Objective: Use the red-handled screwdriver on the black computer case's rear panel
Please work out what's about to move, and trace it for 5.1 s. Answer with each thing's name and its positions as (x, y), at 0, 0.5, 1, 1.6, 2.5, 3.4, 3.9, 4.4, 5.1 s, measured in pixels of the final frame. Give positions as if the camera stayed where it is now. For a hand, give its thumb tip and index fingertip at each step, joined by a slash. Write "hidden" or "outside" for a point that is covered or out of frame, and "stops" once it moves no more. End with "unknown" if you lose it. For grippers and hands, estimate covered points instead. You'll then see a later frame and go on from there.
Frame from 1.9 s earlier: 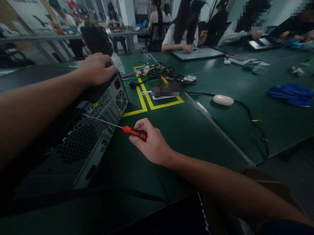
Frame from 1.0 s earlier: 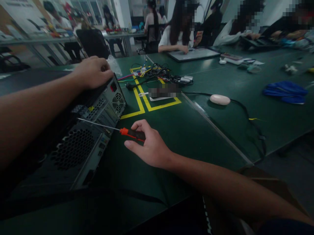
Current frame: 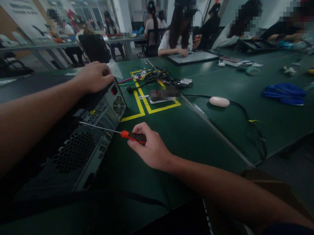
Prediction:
right hand: (128, 142)/(132, 136) (127, 136)/(129, 140) (128, 143)/(131, 138) (127, 135)/(129, 139) (128, 141)/(132, 136) (128, 143)/(133, 134) (128, 141)/(133, 135) (129, 140)/(133, 135) (128, 136)/(129, 139)

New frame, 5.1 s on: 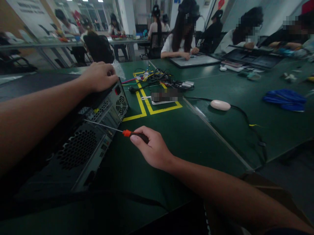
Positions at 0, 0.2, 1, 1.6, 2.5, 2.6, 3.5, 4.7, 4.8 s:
right hand: (130, 136)/(131, 139) (127, 140)/(129, 138) (130, 143)/(133, 137) (129, 139)/(132, 137) (131, 142)/(135, 137) (131, 142)/(134, 137) (132, 135)/(131, 137) (131, 141)/(136, 137) (130, 143)/(135, 138)

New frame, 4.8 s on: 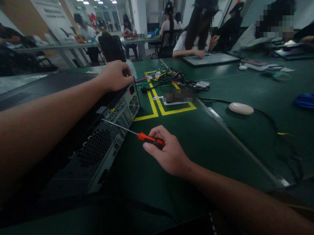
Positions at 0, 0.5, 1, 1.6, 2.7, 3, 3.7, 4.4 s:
right hand: (144, 145)/(150, 141) (147, 138)/(144, 140) (147, 143)/(150, 138) (147, 140)/(149, 136) (146, 145)/(149, 138) (146, 144)/(148, 138) (145, 144)/(149, 138) (145, 139)/(142, 140)

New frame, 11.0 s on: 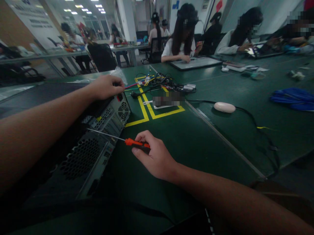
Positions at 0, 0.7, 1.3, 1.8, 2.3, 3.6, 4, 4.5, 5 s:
right hand: (133, 149)/(135, 144) (132, 149)/(135, 144) (132, 150)/(134, 144) (134, 143)/(132, 142) (135, 147)/(136, 142) stops

